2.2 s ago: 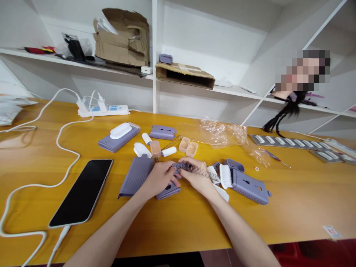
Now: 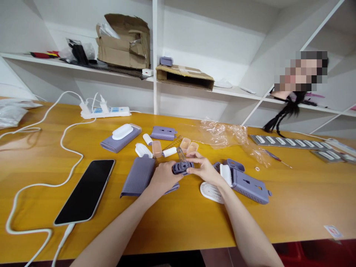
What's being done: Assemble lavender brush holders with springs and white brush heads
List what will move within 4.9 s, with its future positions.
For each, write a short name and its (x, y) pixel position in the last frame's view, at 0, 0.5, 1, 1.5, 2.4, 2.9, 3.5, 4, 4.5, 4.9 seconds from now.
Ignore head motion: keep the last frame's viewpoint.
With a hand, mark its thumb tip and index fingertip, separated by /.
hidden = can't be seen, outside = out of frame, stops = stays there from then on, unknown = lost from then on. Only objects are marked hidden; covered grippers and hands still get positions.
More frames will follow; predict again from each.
metal coil spring: (181, 156) (183, 167) (199, 160) (186, 157) (191, 158) (183, 160) (191, 157) (187, 159) (185, 158) (188, 156)
left hand: (182, 174)/(178, 170) (181, 176)/(181, 168) (180, 177)/(181, 170) (180, 176)/(180, 172) (182, 176)/(181, 172) (180, 175)/(180, 171) (180, 176)/(180, 177) (180, 178)/(180, 176) (154, 158)/(140, 146) (156, 167)/(143, 150)
right hand: (186, 170)/(182, 163) (185, 173)/(180, 166) (191, 167)/(183, 165) (191, 168)/(184, 169) (190, 170)/(186, 170) (195, 167)/(189, 164) (191, 169)/(186, 168) (189, 168)/(185, 168) (191, 164)/(186, 162) (192, 181)/(185, 166)

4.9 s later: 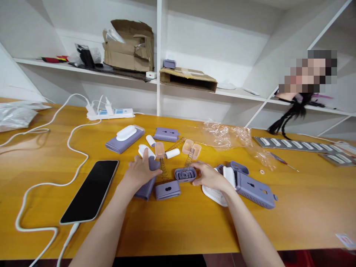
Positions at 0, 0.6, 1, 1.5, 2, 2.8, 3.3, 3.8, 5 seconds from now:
lavender holder body: (147, 179) (150, 174) (150, 167) (154, 156) (160, 157) (158, 170) (160, 173) (170, 180) (170, 176)
lavender end cap: (185, 174) (189, 166) (190, 165) (192, 162) (200, 158) (213, 161) (213, 165) (198, 172) (197, 169)
metal coil spring: (190, 158) (188, 149) (187, 147) (187, 143) (187, 144) (193, 155) (193, 165) hidden hidden
left hand: (159, 169)/(146, 152) (162, 167)/(161, 155) (159, 152)/(159, 144) (153, 145)/(161, 145) (159, 150)/(160, 145) (161, 157)/(160, 153) (163, 161)/(164, 157) (173, 168)/(174, 163) (170, 164)/(171, 160)
right hand: (195, 183)/(188, 168) (196, 174)/(190, 165) (198, 173)/(193, 163) (199, 166)/(196, 157) (205, 157)/(204, 152) (216, 153)/(215, 154) (214, 156)/(210, 156) (195, 164)/(191, 165) (195, 158)/(192, 159)

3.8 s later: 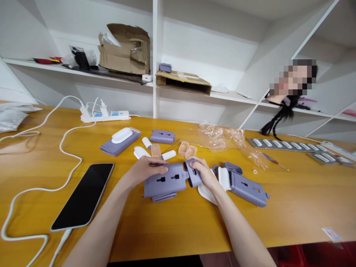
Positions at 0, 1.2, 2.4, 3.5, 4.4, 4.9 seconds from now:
lavender holder body: (165, 179) (165, 176) (170, 165) (167, 165) (171, 169) (170, 168)
lavender end cap: (193, 173) (192, 169) (196, 165) (191, 167) (193, 170) (193, 170)
left hand: (168, 169)/(169, 164) (166, 165)/(167, 161) (164, 156)/(162, 148) (165, 162)/(158, 153) (172, 164)/(163, 157) (169, 162)/(161, 156)
right hand: (190, 164)/(187, 166) (190, 159)/(187, 160) (187, 164)/(192, 155) (192, 156)/(190, 156) stops

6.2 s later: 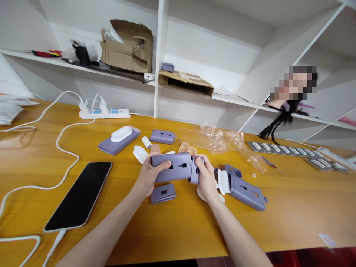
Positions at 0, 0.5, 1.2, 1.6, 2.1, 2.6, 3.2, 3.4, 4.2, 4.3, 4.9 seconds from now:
lavender holder body: (172, 167) (175, 172) (173, 171) (173, 172) (173, 174) (174, 174) (178, 172) (177, 165) (169, 165) stops
lavender end cap: (195, 171) (197, 170) (196, 170) (194, 172) (195, 173) (196, 172) (203, 165) (201, 162) (194, 168) stops
left hand: (170, 161)/(161, 157) (175, 166)/(166, 160) (173, 163)/(164, 158) (173, 166)/(164, 161) (174, 168)/(165, 161) (174, 167)/(164, 161) (174, 184)/(173, 171) (176, 181)/(169, 150) (165, 159)/(161, 149) stops
right hand: (196, 158)/(194, 158) (196, 157)/(193, 158) (195, 157)/(193, 160) (200, 158)/(192, 161) (199, 159)/(192, 162) (200, 158)/(193, 160) (205, 152)/(190, 152) (201, 158)/(197, 147) (182, 185)/(196, 147) (181, 185)/(195, 148) (183, 182)/(191, 149)

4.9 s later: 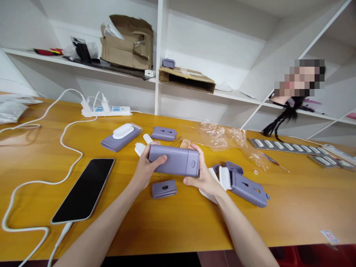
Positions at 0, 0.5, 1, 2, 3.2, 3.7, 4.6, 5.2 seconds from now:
lavender holder body: (169, 160) (178, 153) (178, 157) (191, 149) (189, 150) (191, 149) (167, 145) (170, 148)
lavender end cap: (193, 163) (199, 158) (199, 160) (210, 155) (209, 156) (210, 155) (182, 162) (171, 167)
left hand: (166, 156)/(161, 145) (157, 150)/(164, 140) (164, 154)/(167, 145) (162, 156)/(164, 146) (157, 155)/(156, 146) (158, 156)/(157, 149) (176, 155)/(168, 144) (168, 155)/(168, 149)
right hand: (184, 177)/(192, 145) (195, 165)/(197, 146) (197, 167)/(197, 147) (207, 160)/(209, 144) (206, 160)/(207, 145) (207, 160)/(208, 144) (179, 166)/(187, 150) (197, 155)/(194, 153)

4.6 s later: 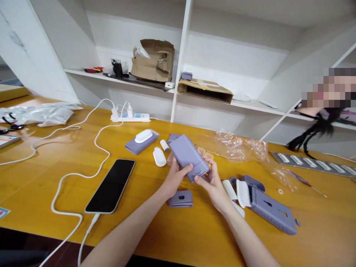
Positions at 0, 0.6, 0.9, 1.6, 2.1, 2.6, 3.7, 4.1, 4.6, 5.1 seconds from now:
lavender holder body: (185, 153) (187, 156) (181, 155) (182, 157) (178, 156) (194, 172) (198, 176) (199, 173) (200, 173) (205, 176)
lavender end cap: (199, 171) (187, 175) (178, 174) (180, 175) (169, 172) (177, 180) (183, 178) (180, 174) stops
white oval brush head: (235, 208) (235, 208) (235, 208) (226, 204) (221, 194) (212, 170) (211, 174) (209, 169) (210, 170) (212, 172)
left hand: (194, 164)/(185, 152) (185, 163)/(184, 157) (176, 161)/(178, 160) (179, 163)/(179, 159) (174, 158)/(185, 159) (182, 160)/(195, 171) (183, 159)/(195, 167) (188, 172)/(189, 164) (191, 171)/(188, 161) (188, 171)/(193, 168)
right hand: (196, 175)/(204, 160) (214, 166)/(212, 163) (216, 165)/(215, 166) (221, 201)/(223, 199) (217, 200)/(213, 192) (211, 180)/(201, 165) (206, 184)/(199, 170) (202, 182)/(207, 156) (203, 183)/(210, 153) (214, 194)/(218, 157)

